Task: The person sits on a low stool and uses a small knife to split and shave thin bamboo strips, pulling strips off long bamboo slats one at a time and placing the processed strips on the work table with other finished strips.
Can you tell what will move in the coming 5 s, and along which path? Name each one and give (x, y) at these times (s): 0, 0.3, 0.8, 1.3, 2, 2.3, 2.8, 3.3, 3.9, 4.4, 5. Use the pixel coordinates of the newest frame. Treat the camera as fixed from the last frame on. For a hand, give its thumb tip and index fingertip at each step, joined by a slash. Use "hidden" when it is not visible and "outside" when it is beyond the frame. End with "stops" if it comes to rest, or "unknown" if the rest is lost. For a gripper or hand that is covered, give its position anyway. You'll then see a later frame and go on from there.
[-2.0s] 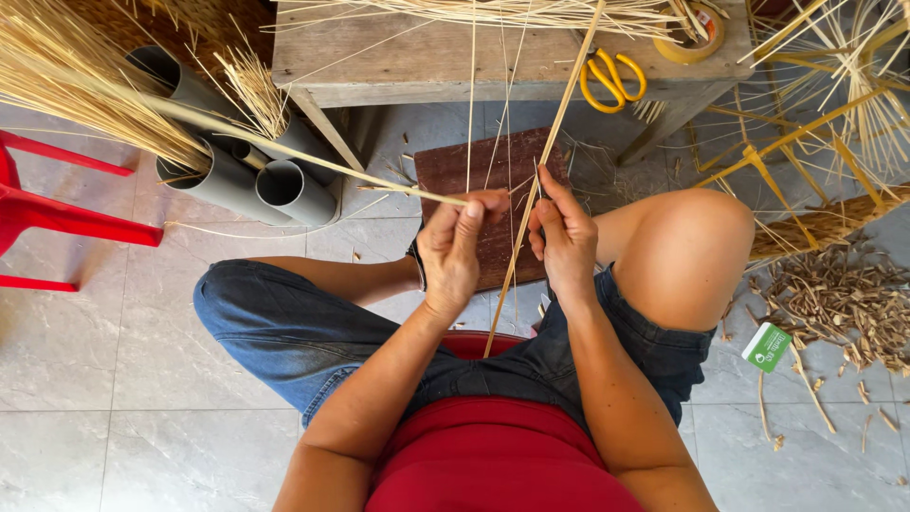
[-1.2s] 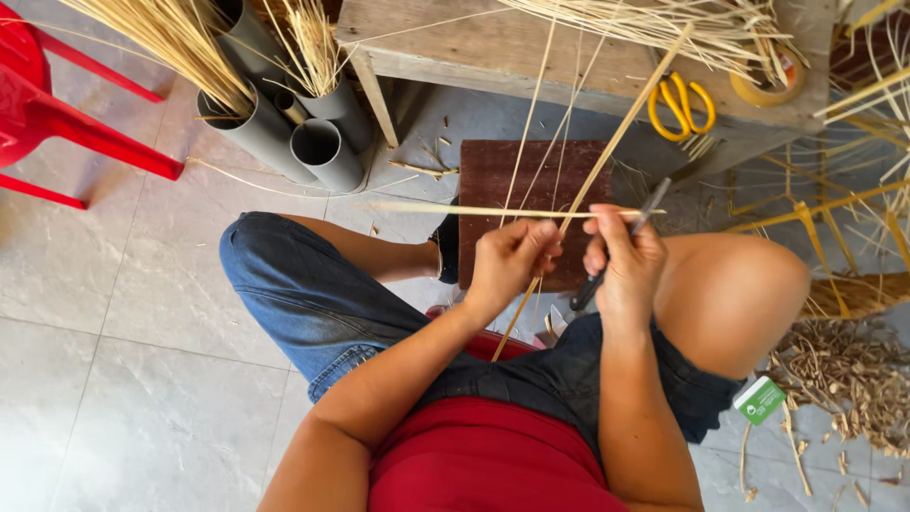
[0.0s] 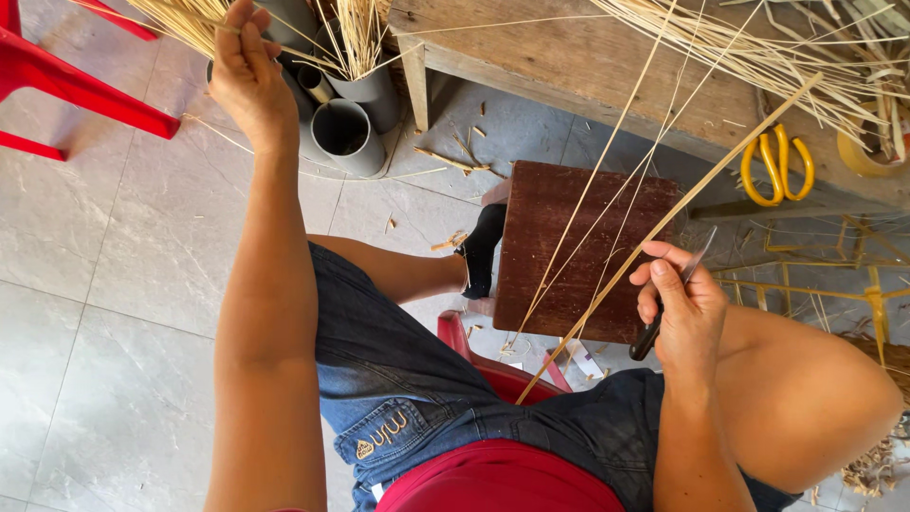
small black-handled knife: (671, 296) (663, 279) (674, 279) (672, 278) (679, 285) (677, 295) (729, 314) (811, 361) outside outside outside
long flat bamboo strip: (657, 230) (657, 230) (657, 230) (657, 230) (657, 230) (645, 245) (669, 252) (718, 251) (788, 316) (695, 327) (683, 359)
thin pale bamboo strip: (263, 40) (289, 27) (306, 22) (316, 23) hidden hidden hidden hidden hidden hidden hidden
thin split bamboo strip: (643, 162) (643, 162) (643, 162) (643, 162) (643, 162) (643, 162) (664, 200) (678, 188) (688, 206) stops
left hand: (246, 21)/outside (307, 19)/outside (327, 38)/(322, 18) (364, 48)/(363, 36) (354, 36)/outside (374, 69)/(361, 31) (652, 367)/(693, 352) (645, 363)/(672, 345) (697, 442)/(715, 433) (762, 483)/(804, 473) outside
right hand: (659, 262)/(652, 246) (651, 250)/(642, 234) (661, 247)/(655, 234) (659, 247)/(651, 234) (671, 251)/(681, 242) (661, 261)/(664, 270) (708, 303)/(717, 309) (796, 339)/(797, 344) outside outside outside

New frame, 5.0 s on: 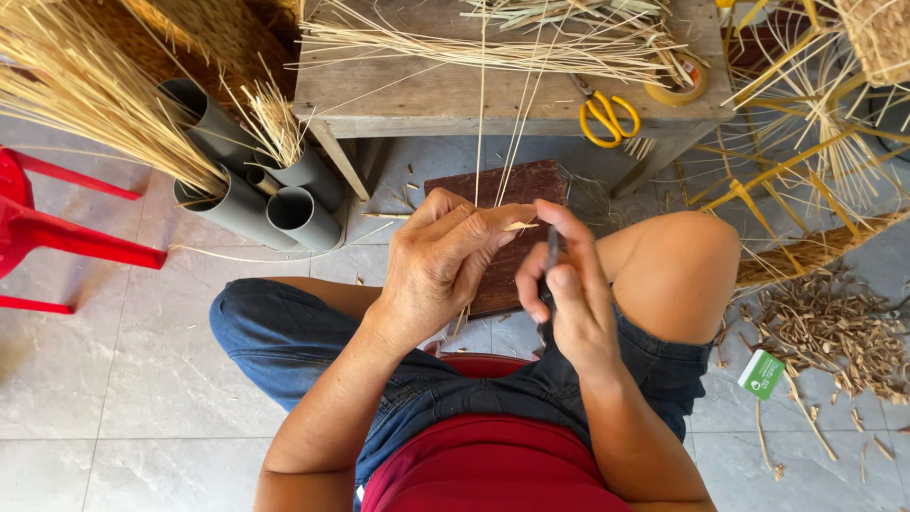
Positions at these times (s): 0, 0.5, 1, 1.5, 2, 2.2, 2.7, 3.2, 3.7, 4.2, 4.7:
small black-handled knife: (550, 277) (510, 318) (510, 332) (504, 332) (509, 332) (508, 334) (503, 337) (502, 331) (491, 329) (493, 321) (475, 309)
long flat bamboo strip: (518, 226) (506, 253) (508, 263) (511, 265) (514, 270) (511, 273) (505, 268) (504, 262) (492, 261) (489, 257) (473, 253)
left hand: (508, 239)/(521, 210) (487, 270)/(493, 248) (487, 277)/(492, 255) (480, 276)/(493, 257) (496, 289)/(500, 268) (496, 290)/(496, 272) (491, 287)/(490, 270) (476, 282)/(488, 260) (481, 280)/(474, 255) (467, 275)/(473, 256) (456, 264)/(457, 250)
right hand: (563, 274)/(542, 213) (524, 304)/(511, 245) (524, 316)/(510, 257) (518, 314)/(508, 264) (527, 317)/(511, 267) (525, 320)/(507, 272) (519, 321)/(500, 263) (517, 313)/(500, 267) (507, 313)/(491, 257) (505, 304)/(490, 250) (482, 288)/(465, 258)

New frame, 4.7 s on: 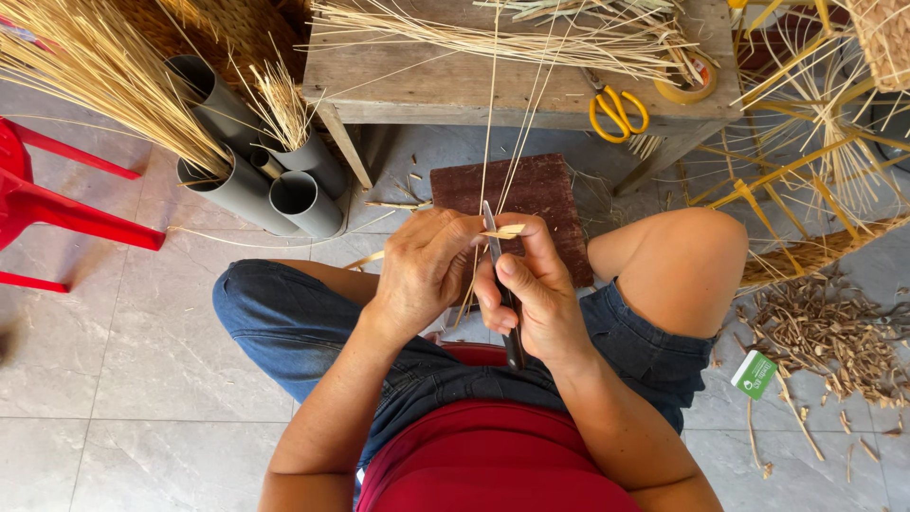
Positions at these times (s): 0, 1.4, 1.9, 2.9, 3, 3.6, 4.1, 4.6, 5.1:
small black-handled knife: (500, 282) (622, 159) (541, 213) (548, 216) (563, 189) (620, 102) (662, 141) (608, 199) (540, 274)
long flat bamboo strip: (491, 233) (560, 237) (524, 234) (529, 193) (516, 179) (470, 103) (635, 120) (536, 173) (500, 221)
thin split bamboo strip: hidden hidden hidden hidden (542, 166) (577, 133) (549, 161) stops
left hand: (484, 236)/(488, 221) (426, 459)/(406, 468) (481, 306)/(514, 309) (501, 241)/(513, 243) (495, 224)/(509, 226) (467, 152)/(468, 129) (474, 189)/(479, 179) (543, 191)/(547, 155) (500, 234)/(501, 210)
right hand: (509, 261)/(492, 232) (615, 151)/(664, 95) (532, 220)/(558, 165) (520, 204)/(513, 211) (546, 175)/(536, 184) (604, 77)/(605, 81) (651, 107)/(641, 102) (478, 239)/(480, 238) (555, 261)/(540, 204)

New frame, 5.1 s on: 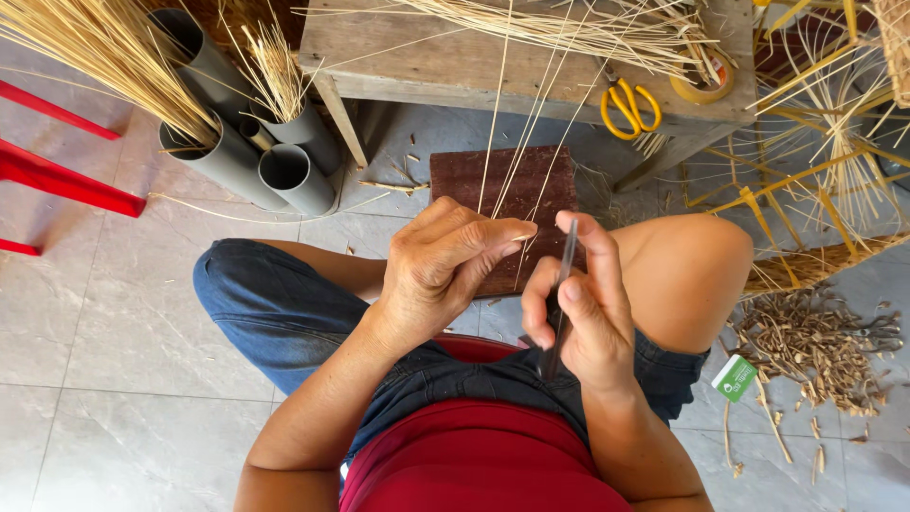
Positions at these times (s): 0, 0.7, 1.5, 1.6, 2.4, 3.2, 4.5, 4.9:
small black-handled knife: (559, 299) (525, 324) (528, 334) (520, 327) (492, 304) (403, 240) hidden (553, 242)
long flat bamboo strip: (520, 238) (508, 259) (511, 277) (506, 272) (471, 250) (346, 312) (436, 248) (499, 238)
left hand: (519, 252)/(523, 226) (507, 270)/(507, 251) (506, 285)/(507, 264) (494, 276)/(500, 258) (451, 269)/(437, 212) outside (431, 264)/(451, 263) (491, 253)/(506, 254)
right hand: (579, 287)/(564, 220) (542, 304)/(522, 246) (540, 316)/(529, 269) (533, 311)/(520, 263) (492, 277)/(478, 246) (398, 234)/(391, 213) (580, 165)/(562, 163) (524, 201)/(523, 212)

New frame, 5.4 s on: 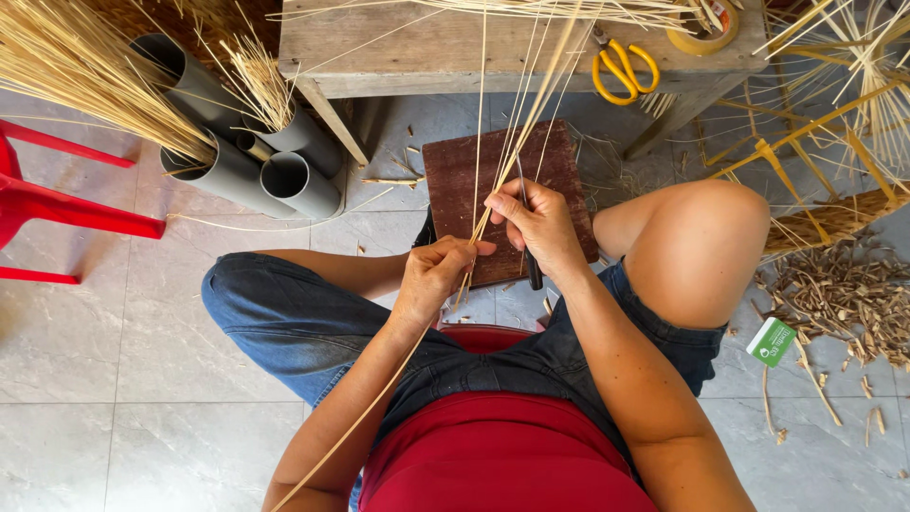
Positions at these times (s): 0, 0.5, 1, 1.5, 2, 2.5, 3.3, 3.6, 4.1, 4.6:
small black-handled knife: (528, 228) (561, 205) (765, 137) (737, 109) (744, 93) (730, 143) (587, 235) (514, 282) (518, 319) (511, 323)
long flat bamboo strip: (479, 230) (488, 233) (670, 170) (645, 146) (646, 117) (634, 155) (522, 217) (487, 231) (499, 255) (495, 256)
thin split bamboo strip: hidden (462, 206) (417, 170) (489, 118) (509, 112) stops
left hand: (469, 247)/(486, 249) (457, 233)/(471, 227) (415, 146)/(414, 140) (500, 59)/(496, 56) (564, 121)/(559, 107) (541, 263)/(556, 235) (505, 238)/(514, 210) (485, 248)/(485, 219) (499, 271)/(497, 241) (486, 273)/(491, 243)
right hand: (496, 197)/(494, 204) (543, 166)/(537, 167) (807, 74)/(797, 69) (754, 52)/(745, 53) (743, 51)/(733, 50) (746, 97)/(738, 94) (462, 256)/(469, 258) (540, 280)/(518, 209) (536, 304)/(526, 238) (528, 306)/(517, 243)

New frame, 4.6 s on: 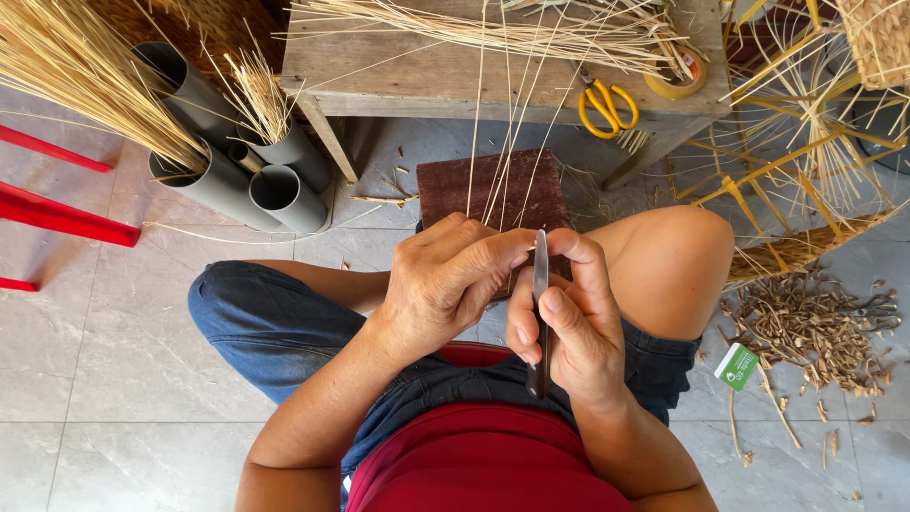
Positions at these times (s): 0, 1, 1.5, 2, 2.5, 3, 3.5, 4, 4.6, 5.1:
small black-handled knife: (540, 310) (543, 303) (527, 303) (485, 323) (442, 189) (511, 175) (712, 71) (694, 73) (694, 39) (691, 42)
long flat bamboo strip: (529, 249) (529, 250) (491, 246) (481, 250) (386, 285) (478, 203) (529, 192) (467, 111) (520, 118) (529, 116)
thin split bamboo strip: (509, 135) (509, 135) (509, 135) (509, 135) (509, 135) (509, 135) (509, 135) (509, 135) (509, 135) (530, 121)
thin split bamboo strip: (475, 135) (475, 135) (475, 135) (475, 135) (475, 135) (475, 135) (475, 135) (475, 135) (519, 107) (523, 109)
thin split bamboo strip: (513, 139) (513, 139) (513, 139) (513, 139) (513, 139) (513, 139) (513, 139) (513, 139) (513, 139) (530, 128)
very thin bamboo sliver: (508, 135) (508, 135) (508, 135) (508, 135) (508, 135) (508, 135) (508, 135) (508, 135) (508, 135) (524, 125)
left hand: (519, 264)/(531, 234) (514, 259)/(514, 240) (507, 264)/(495, 225) (498, 230)/(479, 225) (250, 272)/(317, 250) (453, 256)/(476, 266) (453, 255)/(472, 273) (476, 101)/(485, 92) (528, 115)/(517, 80) (548, 147)/(520, 95)
right hand: (557, 294)/(546, 239) (553, 282)/(547, 241) (531, 272)/(520, 231) (463, 267)/(453, 241) (440, 204)/(435, 181) (506, 184)/(522, 136) (715, 79)/(752, 38) (695, 55)/(687, 42) (692, 38)/(685, 27) (688, 43)/(683, 31)

